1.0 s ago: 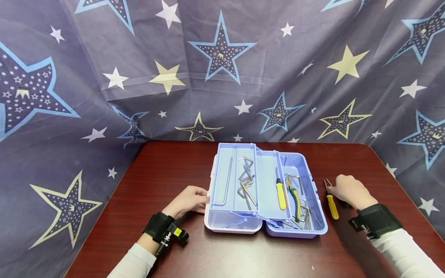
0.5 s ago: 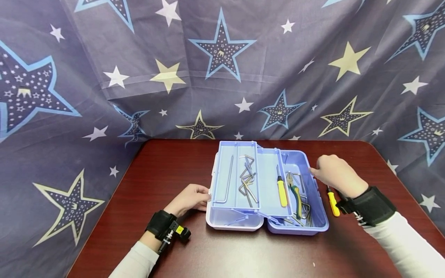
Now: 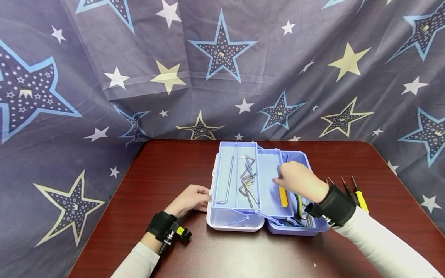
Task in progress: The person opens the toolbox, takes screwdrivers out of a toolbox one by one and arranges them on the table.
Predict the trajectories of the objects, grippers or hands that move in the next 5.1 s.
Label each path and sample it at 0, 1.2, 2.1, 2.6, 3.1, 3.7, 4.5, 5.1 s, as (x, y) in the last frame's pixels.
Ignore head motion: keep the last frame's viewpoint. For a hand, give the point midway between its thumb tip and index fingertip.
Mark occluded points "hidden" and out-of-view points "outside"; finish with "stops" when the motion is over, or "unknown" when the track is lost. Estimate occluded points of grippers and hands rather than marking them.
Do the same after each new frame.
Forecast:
white and lavender toolbox with pink handle: (267, 191) (267, 191) (267, 191) (267, 191) (267, 191) (266, 190) (270, 187) (278, 184)
yellow-handled screwdriver: (282, 191) (287, 185) (372, 196) (370, 204) (370, 206) (375, 206) stops
left hand: (205, 197) (205, 197) (205, 196) (205, 197) (206, 202) (205, 213) (208, 190) (231, 194)
right hand: (271, 182) (278, 184) (361, 194) (360, 203) (366, 209) (353, 200) (326, 201) (316, 201)

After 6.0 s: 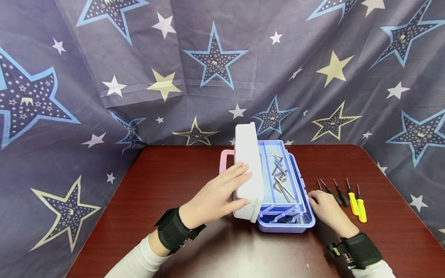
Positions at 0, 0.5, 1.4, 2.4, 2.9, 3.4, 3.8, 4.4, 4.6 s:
left hand: (241, 187) (258, 189) (294, 213) (204, 157) (195, 158) (197, 160) (203, 161) (234, 177) (240, 183)
right hand: (298, 198) (294, 199) (297, 202) (284, 188) (291, 189) (292, 179) (289, 174) (288, 178) (289, 179)

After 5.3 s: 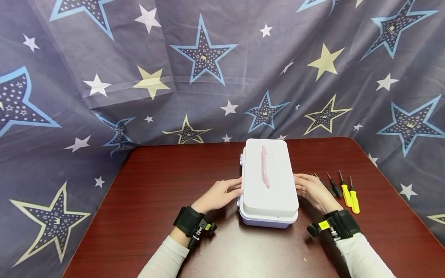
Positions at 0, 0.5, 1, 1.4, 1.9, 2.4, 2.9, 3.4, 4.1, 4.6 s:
white and lavender toolbox with pink handle: (268, 183) (268, 183) (268, 183) (268, 183) (268, 183) (268, 183) (268, 183) (268, 184) (265, 191) (255, 189)
left hand: (235, 183) (234, 183) (234, 183) (234, 182) (235, 182) (235, 182) (230, 178) (257, 213) (233, 212) (212, 197)
right hand: (282, 176) (280, 176) (283, 176) (284, 173) (282, 175) (282, 177) (286, 162) (273, 143) (289, 164) (285, 188)

